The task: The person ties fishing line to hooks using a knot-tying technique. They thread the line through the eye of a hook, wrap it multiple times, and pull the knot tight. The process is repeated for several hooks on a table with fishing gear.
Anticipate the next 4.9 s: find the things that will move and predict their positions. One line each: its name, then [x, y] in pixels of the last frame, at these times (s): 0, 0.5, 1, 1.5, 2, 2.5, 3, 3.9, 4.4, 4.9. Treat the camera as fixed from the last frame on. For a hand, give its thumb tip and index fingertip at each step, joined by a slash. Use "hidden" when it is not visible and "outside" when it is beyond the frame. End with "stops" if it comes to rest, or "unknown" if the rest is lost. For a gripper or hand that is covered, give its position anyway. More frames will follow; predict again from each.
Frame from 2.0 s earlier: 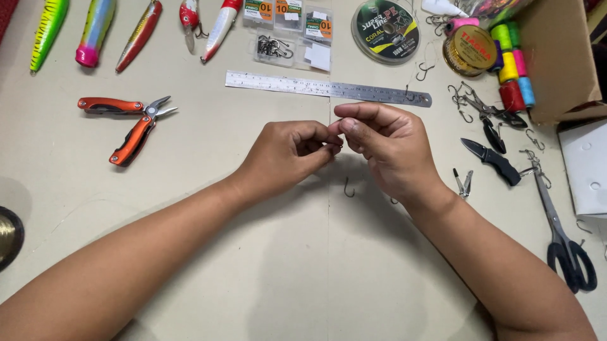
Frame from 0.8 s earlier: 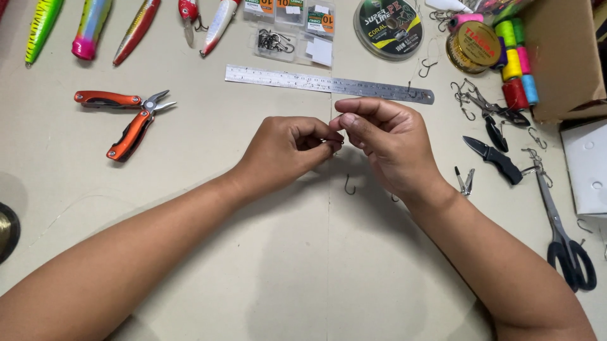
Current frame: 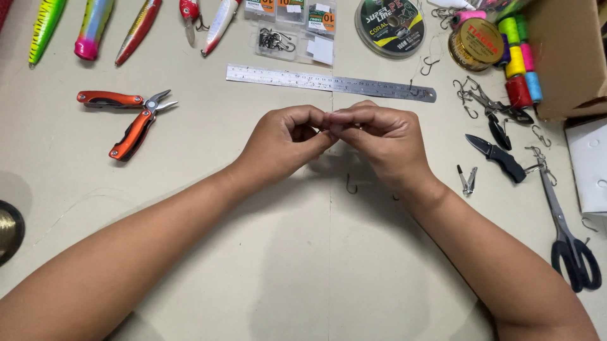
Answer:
small metal fishing hook: [332, 131] [338, 126] [334, 124] [331, 122] [329, 123] [324, 124] [328, 127] [336, 118] stops
left hand: [331, 136]/[334, 130] [332, 131]/[335, 122] [328, 128]/[332, 113] [333, 121]/[330, 100] [327, 121]/[329, 92] [319, 130]/[330, 97] [321, 127]/[334, 94] [327, 119]/[331, 111] [332, 118]/[337, 104] [332, 122]/[337, 107]
right hand: [336, 130]/[332, 115] [337, 130]/[328, 113] [340, 124]/[331, 114] [337, 125]/[327, 115] [339, 123]/[328, 109] [334, 128]/[323, 110] [337, 128]/[332, 111] [341, 125]/[355, 76] [341, 124]/[351, 83] [344, 122]/[348, 88]

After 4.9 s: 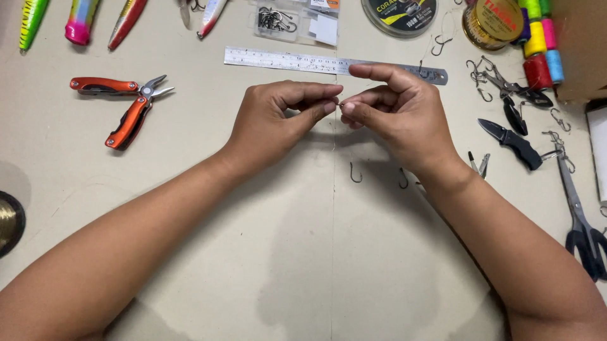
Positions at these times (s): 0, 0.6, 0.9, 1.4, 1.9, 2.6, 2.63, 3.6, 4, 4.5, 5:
thin clear fishing line: [336, 131] [336, 130] [337, 133] [338, 132] [338, 130] [346, 137] [346, 137] [339, 129] [345, 118] stops
left hand: [333, 106]/[338, 90] [336, 108]/[333, 114] [334, 106]/[332, 110] [334, 105]/[332, 109] [332, 104]/[331, 109] [342, 119]/[353, 95] [343, 119]/[354, 99] [330, 108]/[330, 108] [328, 110]/[329, 109] [327, 108]/[334, 101] [329, 104]/[333, 99]
right hand: [346, 107]/[351, 70] [347, 109]/[351, 73] [347, 109]/[350, 74] [348, 111]/[349, 76] [347, 111]/[350, 76] [350, 111]/[351, 76] [349, 111]/[352, 76] [348, 115]/[351, 64] [357, 111]/[357, 60] [359, 105]/[360, 67] [365, 96]/[367, 78]

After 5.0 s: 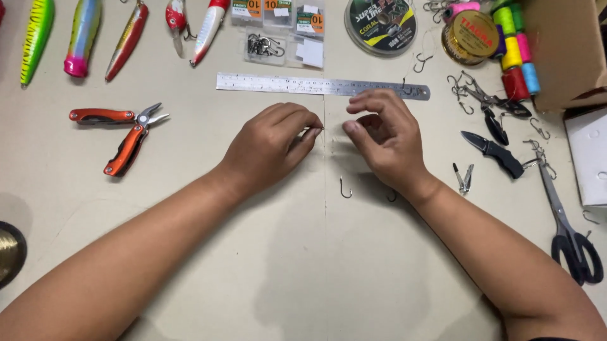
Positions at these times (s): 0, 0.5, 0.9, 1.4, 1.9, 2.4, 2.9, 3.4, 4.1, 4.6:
small metal fishing hook: [320, 129] [316, 128] [315, 130] [314, 131] [320, 132] [321, 132] [320, 133] [320, 134] [328, 139] [331, 134]
left hand: [316, 128]/[319, 124] [314, 128]/[317, 123] [314, 129]/[317, 128] [312, 131]/[315, 127] [316, 131]/[319, 129] [316, 133]/[319, 129] [315, 133]/[318, 129] [316, 132]/[319, 129] [319, 133]/[325, 134] [328, 136]/[336, 124]
right hand: [348, 121]/[349, 104] [328, 139]/[340, 135] [329, 136]/[336, 137] [330, 145]/[341, 148] [347, 128]/[339, 126] [336, 137]/[334, 133] [338, 134]/[336, 132] [348, 131]/[349, 133] [333, 138]/[331, 136] [338, 134]/[335, 136]

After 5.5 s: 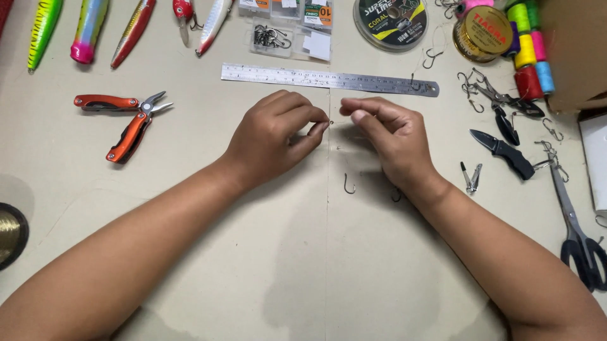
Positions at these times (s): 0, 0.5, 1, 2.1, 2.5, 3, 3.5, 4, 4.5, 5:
small metal fishing hook: [328, 123] [324, 119] [324, 122] [330, 127] [337, 136] [337, 132] [327, 117] [327, 116] [328, 119] [335, 131]
thin clear fishing line: [338, 133] [335, 127] [337, 125] [327, 135] [339, 129] [339, 133] [336, 132] [326, 121] [326, 126] [339, 125]
left hand: [324, 123]/[325, 119] [321, 118]/[323, 115] [321, 121]/[326, 118] [321, 127]/[327, 124] [325, 136]/[330, 134] [323, 131]/[336, 131] [316, 115]/[328, 113] [314, 116]/[326, 111] [315, 120]/[324, 115] [323, 126]/[327, 130]
right hand: [353, 114]/[342, 110] [344, 119]/[345, 107] [344, 121]/[345, 120] [330, 135]/[327, 133] [341, 117]/[339, 119] [340, 130]/[337, 131] [364, 108]/[356, 101] [329, 121]/[331, 107] [328, 128]/[329, 128] [343, 119]/[344, 122]

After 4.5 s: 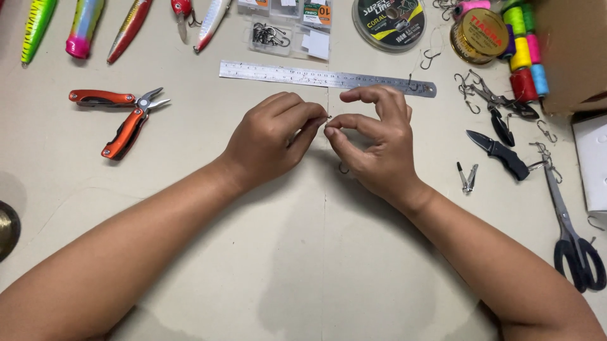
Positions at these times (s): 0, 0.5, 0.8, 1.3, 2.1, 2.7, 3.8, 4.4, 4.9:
small metal fishing hook: [328, 117] [335, 130] [338, 132] [323, 109] [332, 122] [338, 131] [330, 125] [338, 133] [334, 130]
thin clear fishing line: [326, 125] [339, 124] [339, 127] [332, 125] [332, 129] [338, 125] [329, 129] [342, 126] [335, 131]
left hand: [315, 119]/[325, 114] [323, 125]/[327, 128] [326, 125]/[330, 131] [313, 107]/[322, 106] [317, 122]/[325, 118] [327, 126]/[335, 129] [320, 118]/[330, 117] [327, 125]/[332, 128] [323, 123]/[332, 126]
right hand: [328, 127]/[329, 127] [344, 118]/[344, 121] [340, 120]/[340, 121] [347, 116]/[341, 112] [333, 127]/[338, 130] [340, 118]/[342, 122] [331, 128]/[332, 126] [347, 119]/[347, 120] [335, 132]/[334, 129]

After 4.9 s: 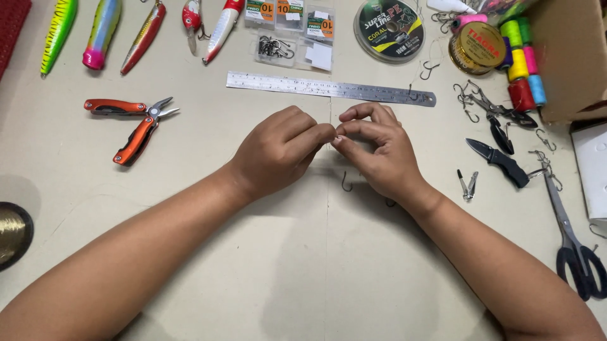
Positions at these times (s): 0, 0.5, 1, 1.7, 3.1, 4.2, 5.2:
small metal fishing hook: [336, 138] [330, 124] [332, 125] [341, 137] [334, 131] [325, 114] [334, 128]
thin clear fishing line: [337, 139] [330, 131] [330, 134] [342, 131] [335, 134] [328, 123] [332, 134]
left hand: [325, 131]/[334, 134] [319, 122]/[325, 122] [320, 123]/[326, 122] [329, 133]/[335, 134] [321, 126]/[330, 126] [315, 116]/[321, 113] [321, 128]/[327, 127]
right hand: [336, 140]/[336, 137] [332, 133]/[332, 127] [332, 138]/[333, 138] [347, 123]/[347, 126] [339, 132]/[342, 134] [339, 129]/[340, 128] [333, 133]/[337, 136]

